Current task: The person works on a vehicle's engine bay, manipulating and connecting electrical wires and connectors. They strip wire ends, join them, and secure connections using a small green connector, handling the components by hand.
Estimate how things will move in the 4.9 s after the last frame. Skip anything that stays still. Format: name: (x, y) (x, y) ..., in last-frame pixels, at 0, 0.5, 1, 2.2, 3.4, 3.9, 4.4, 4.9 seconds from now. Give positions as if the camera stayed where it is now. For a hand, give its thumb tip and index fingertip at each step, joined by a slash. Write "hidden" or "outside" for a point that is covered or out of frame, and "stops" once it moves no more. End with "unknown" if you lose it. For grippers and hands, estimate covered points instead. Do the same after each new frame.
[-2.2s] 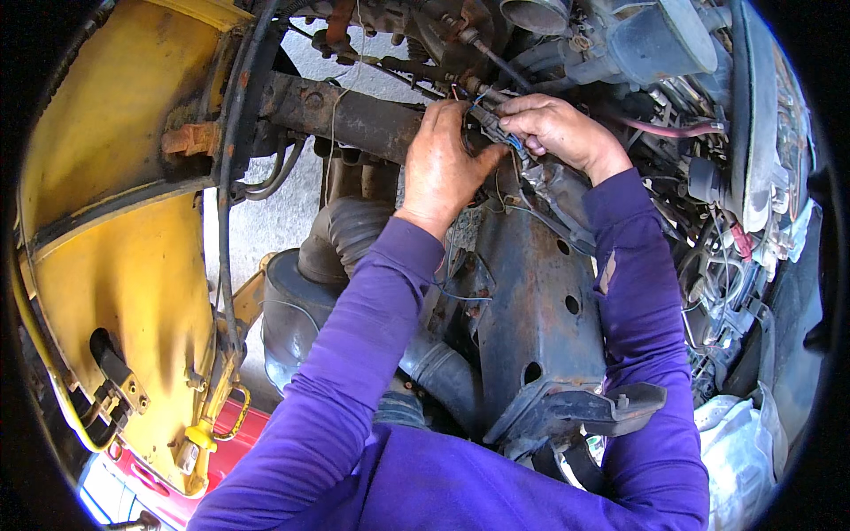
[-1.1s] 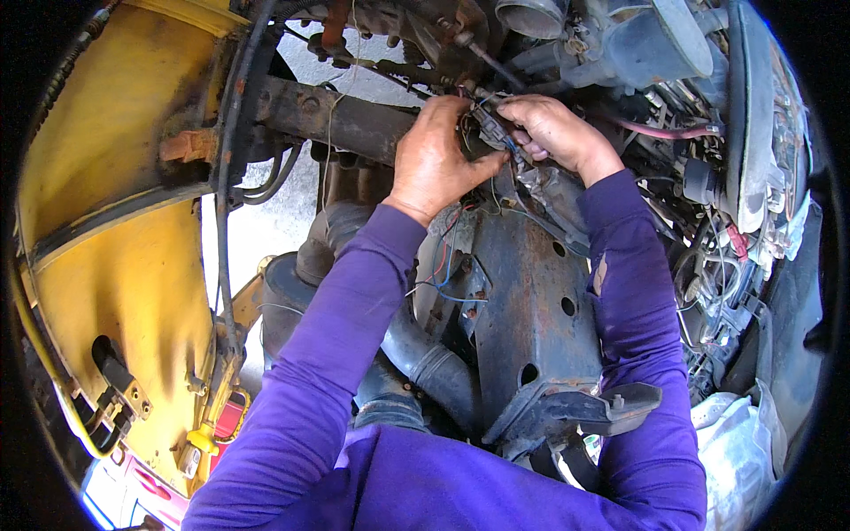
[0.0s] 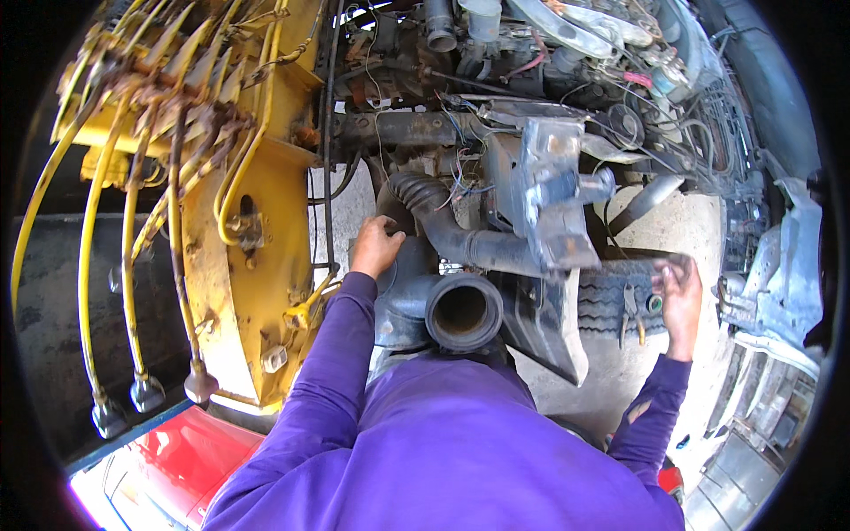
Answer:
relay socket with colored wires: (460, 179) (460, 179) hidden (411, 136) (437, 184) (441, 179) stops
left hand: (399, 234)/(390, 223) (393, 269)/(386, 257) (383, 282)/(371, 271) (401, 102)/(410, 116) (417, 223)/(423, 221) (429, 155)/(427, 154) (444, 174)/(447, 176) (427, 180)/(429, 184)
right hand: (666, 271)/(668, 254) (647, 349)/(653, 345) (661, 298)/(665, 292) (570, 377)/(572, 371) (452, 168)/(450, 173) (445, 171)/(447, 174) (445, 178)/(443, 191) (443, 188)/(439, 193)

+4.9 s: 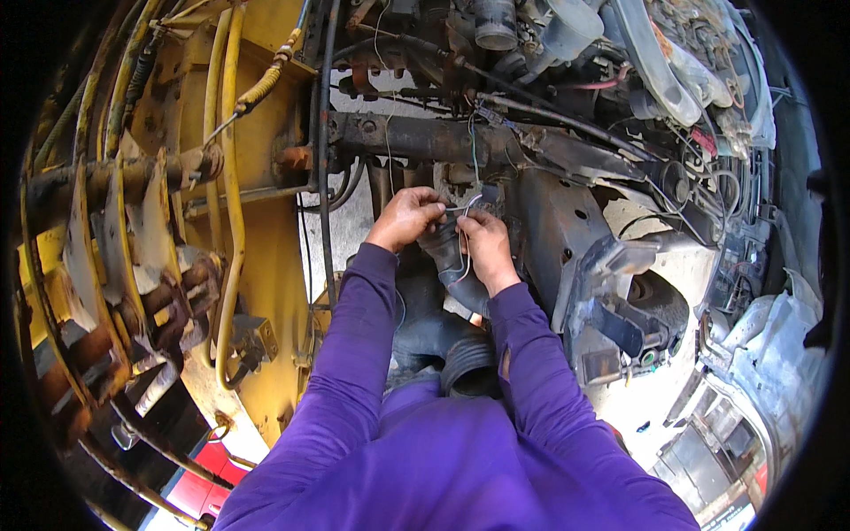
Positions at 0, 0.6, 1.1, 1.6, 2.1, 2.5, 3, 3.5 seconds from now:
relay socket with colored wires: (464, 212) (476, 199) (477, 207) (457, 202) (456, 204) (452, 194) (428, 176) (380, 152)
left hand: (442, 208)/(444, 210) (428, 203)/(431, 197) (462, 198)/(468, 199) (453, 213)/(454, 206) (454, 224)/(453, 215) (440, 227)/(438, 206) (425, 211)/(410, 196) (374, 172)/(373, 174)
right hand: (460, 218)/(455, 223) (481, 236)/(472, 230) (479, 242)/(468, 244) (459, 270)/(456, 257) (465, 295)/(476, 287) (511, 383)/(518, 354) (605, 396)/(613, 378) (653, 385)/(660, 375)

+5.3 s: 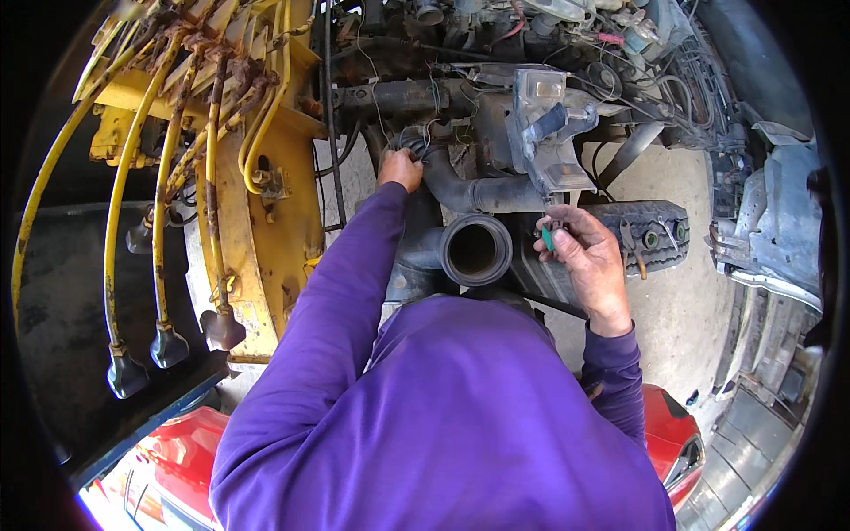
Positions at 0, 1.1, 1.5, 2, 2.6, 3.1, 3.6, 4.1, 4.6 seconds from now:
small green connector: (547, 238) (592, 296) (589, 342) (623, 347) (630, 353) (555, 346) (478, 360) (471, 364) (467, 366)
left hand: (415, 163)/(409, 157) (584, 297)/(583, 270) (582, 335)/(583, 309) (611, 341)/(615, 317) (623, 348)/(616, 323) (560, 338)/(544, 314) (486, 350)/(475, 339) (474, 374)/(473, 373) (476, 356)/(470, 357)
right hand: (554, 234)/(549, 208) (610, 320)/(615, 311) (603, 382)/(609, 372) (631, 347)/(637, 334) (636, 325)/(640, 311) (626, 320)/(628, 303) (561, 345)/(553, 332) (484, 328)/(483, 319) (444, 325)/(439, 321)

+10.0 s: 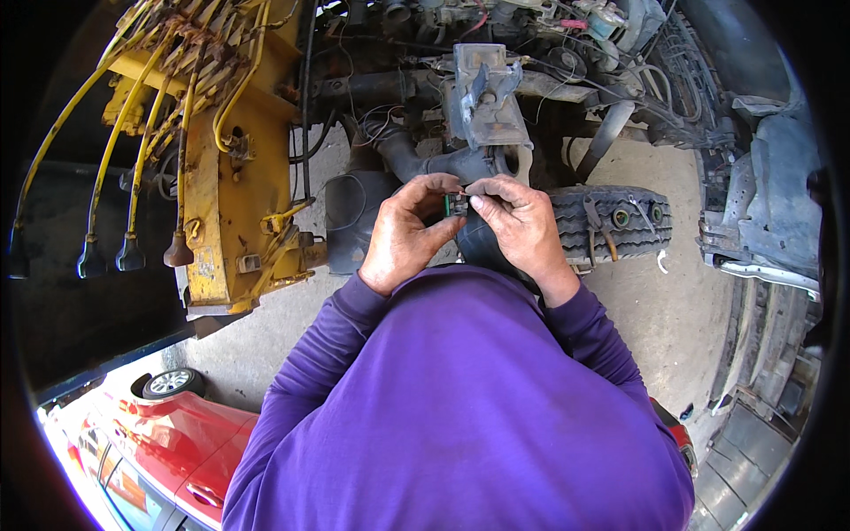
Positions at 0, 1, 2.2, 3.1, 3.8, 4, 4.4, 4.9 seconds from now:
small green connector: (454, 204) (452, 205) (447, 216) (448, 223) (456, 226) (455, 223) (449, 217) (447, 214)
short thin black wire: (467, 195) (465, 198) hidden (470, 220) (474, 223) (474, 221) (470, 218) (470, 214)
left hand: (461, 224)/(455, 188) (460, 219)/(460, 192) (460, 223)/(456, 210) (466, 234)/(462, 217) (472, 241)/(467, 219) (472, 232)/(467, 217) (463, 222)/(462, 215) (462, 220)/(461, 212)
right hand: (476, 199)/(469, 192) (475, 202)/(470, 192) (484, 226)/(482, 210) (475, 228)/(474, 222) (476, 231)/(478, 225) (476, 230)/(478, 225) (479, 226)/(473, 221) (479, 224)/(474, 218)

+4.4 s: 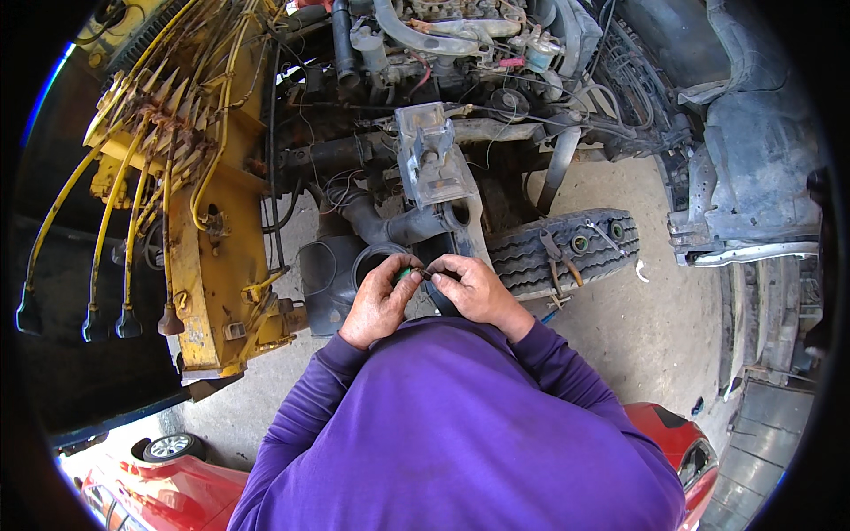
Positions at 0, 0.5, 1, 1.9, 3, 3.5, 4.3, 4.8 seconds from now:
small green connector: (406, 273) (405, 271) (407, 269) (406, 269) (408, 270) (411, 274) (374, 326) (315, 410)
short thin black wire: (426, 272) (426, 269) (428, 267) (429, 267) (429, 268) (436, 269) (363, 354) (329, 393)
left hand: (419, 277)/(419, 270) (418, 275)/(417, 267) (421, 274)/(419, 266) (422, 273)/(419, 264) (424, 274)/(421, 265) (428, 282)/(425, 268) (389, 326)/(382, 314) (323, 405)/(317, 398)
right hand: (435, 278)/(430, 274) (435, 277)/(431, 271) (437, 275)/(432, 271) (433, 276)/(429, 265) (435, 277)/(431, 268) (440, 278)/(436, 269) (490, 256)/(487, 250) (471, 349)/(468, 340)

